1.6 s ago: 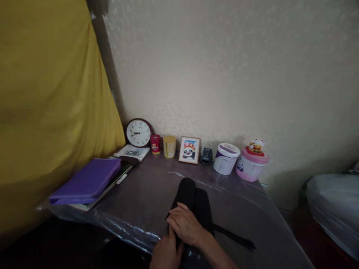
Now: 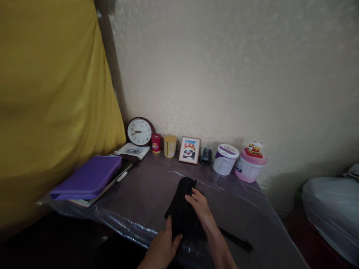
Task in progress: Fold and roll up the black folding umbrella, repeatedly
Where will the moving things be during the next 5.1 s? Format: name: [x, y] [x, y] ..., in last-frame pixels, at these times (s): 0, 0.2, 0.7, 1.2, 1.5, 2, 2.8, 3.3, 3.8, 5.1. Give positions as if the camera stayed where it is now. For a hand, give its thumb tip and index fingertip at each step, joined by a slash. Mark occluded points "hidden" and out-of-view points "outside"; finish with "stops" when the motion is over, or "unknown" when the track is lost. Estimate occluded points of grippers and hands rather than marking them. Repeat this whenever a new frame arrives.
left hand: [178, 235]/[170, 216] [177, 235]/[170, 216] [178, 238]/[170, 217] [174, 243]/[178, 216] [174, 241]/[175, 217] [174, 242]/[170, 211] [175, 238]/[169, 213] [176, 236]/[169, 213] [177, 233]/[169, 214] [178, 235]/[181, 215]

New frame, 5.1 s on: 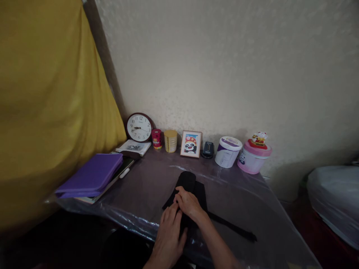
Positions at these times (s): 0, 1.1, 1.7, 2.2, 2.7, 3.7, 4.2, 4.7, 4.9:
left hand: [181, 228]/[184, 209] [174, 228]/[178, 205] [176, 223]/[177, 203] [178, 225]/[177, 203] [178, 225]/[177, 203] [175, 226]/[174, 203] [175, 225]/[171, 205] [173, 230]/[179, 205] [173, 228]/[176, 205]
right hand: [178, 195]/[173, 190] [189, 178]/[185, 174] [209, 193]/[206, 191] [205, 197]/[203, 195] [205, 192]/[201, 198] [189, 181]/[188, 179] [179, 182]/[179, 183] [175, 183]/[177, 182] [173, 185]/[174, 183]

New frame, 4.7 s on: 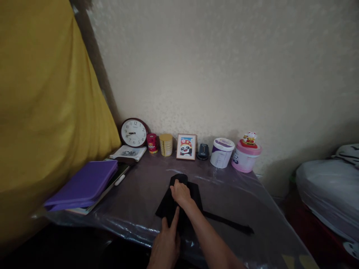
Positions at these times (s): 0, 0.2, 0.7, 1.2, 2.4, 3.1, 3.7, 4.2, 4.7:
left hand: [171, 233]/[177, 208] [172, 232]/[174, 208] [173, 231]/[170, 210] [173, 229]/[168, 209] [173, 225]/[165, 208] [171, 226]/[164, 209] [174, 229]/[164, 207] [172, 229]/[166, 208] [174, 229]/[167, 207]
right hand: [172, 186]/[174, 185] [170, 188]/[171, 186] [177, 203]/[172, 196] [190, 175]/[187, 172] [195, 189]/[196, 195] [176, 182]/[179, 176] [173, 187]/[174, 182] [176, 202]/[171, 200] [180, 178]/[178, 173]

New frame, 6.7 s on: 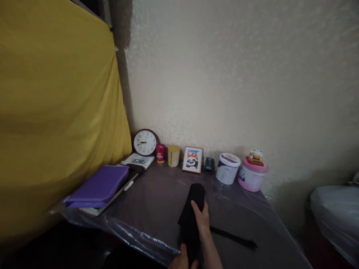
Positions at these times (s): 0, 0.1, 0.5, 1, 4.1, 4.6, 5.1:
black folding umbrella: [192, 214] [192, 215] [193, 213] [195, 213] [196, 222] [196, 220] [196, 218]
right hand: [194, 200]/[202, 197] [195, 200]/[200, 197] [196, 197]/[198, 192] [198, 198]/[205, 193] [195, 209]/[198, 203] stops

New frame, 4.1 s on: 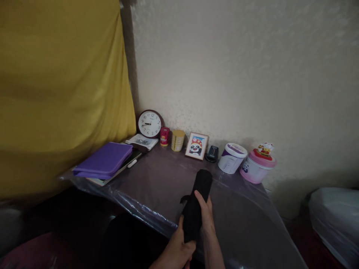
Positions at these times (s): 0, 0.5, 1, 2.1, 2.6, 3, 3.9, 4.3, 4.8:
black folding umbrella: [196, 204] [197, 202] [197, 200] [189, 200] stops
left hand: [198, 241]/[191, 217] [199, 237]/[189, 213] [196, 228]/[184, 203] [184, 221]/[182, 199] [182, 222]/[184, 200] [181, 223]/[185, 201] [177, 228]/[177, 201] [176, 229]/[184, 203] [172, 225]/[181, 203]
right hand: [197, 192]/[199, 187] [199, 190]/[198, 188] [196, 191]/[200, 187] [197, 197]/[194, 196] [196, 201]/[192, 203] [193, 195]/[189, 197] [204, 190]/[200, 189] [198, 191]/[194, 188] [191, 194]/[186, 191]

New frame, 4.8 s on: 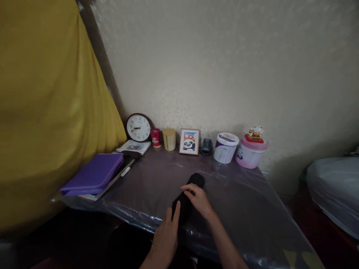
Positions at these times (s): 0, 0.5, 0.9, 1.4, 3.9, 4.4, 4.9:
black folding umbrella: [187, 197] [188, 197] [182, 194] [180, 193] hidden [187, 192] [188, 195]
left hand: [171, 226]/[178, 202] [172, 224]/[176, 201] [165, 213]/[164, 197] [160, 216]/[167, 193] unknown
right hand: [186, 191]/[181, 189] [218, 200]/[214, 198] [216, 204]/[212, 202] [216, 205]/[212, 203] unknown

